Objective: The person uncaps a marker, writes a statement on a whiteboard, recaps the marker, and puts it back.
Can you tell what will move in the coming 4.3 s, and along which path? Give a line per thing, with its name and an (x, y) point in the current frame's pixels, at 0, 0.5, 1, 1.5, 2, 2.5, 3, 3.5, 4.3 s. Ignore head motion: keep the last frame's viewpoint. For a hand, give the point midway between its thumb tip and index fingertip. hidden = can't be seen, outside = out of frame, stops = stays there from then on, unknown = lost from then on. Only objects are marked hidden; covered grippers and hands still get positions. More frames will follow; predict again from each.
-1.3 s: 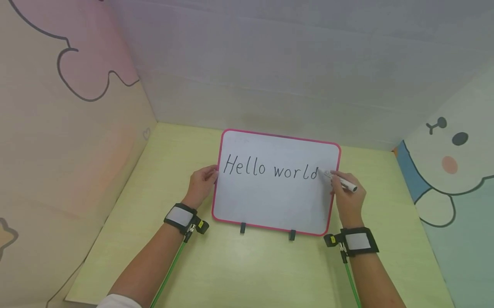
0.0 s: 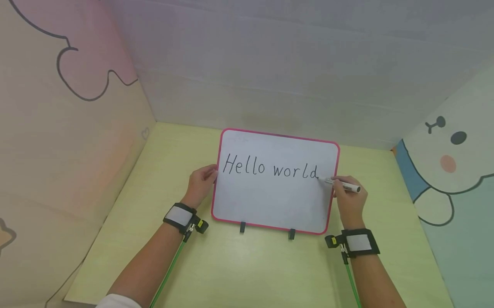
white marker: (340, 184) (345, 184) (348, 181) (347, 179) (347, 182) (348, 184) (349, 188) (347, 187) hidden

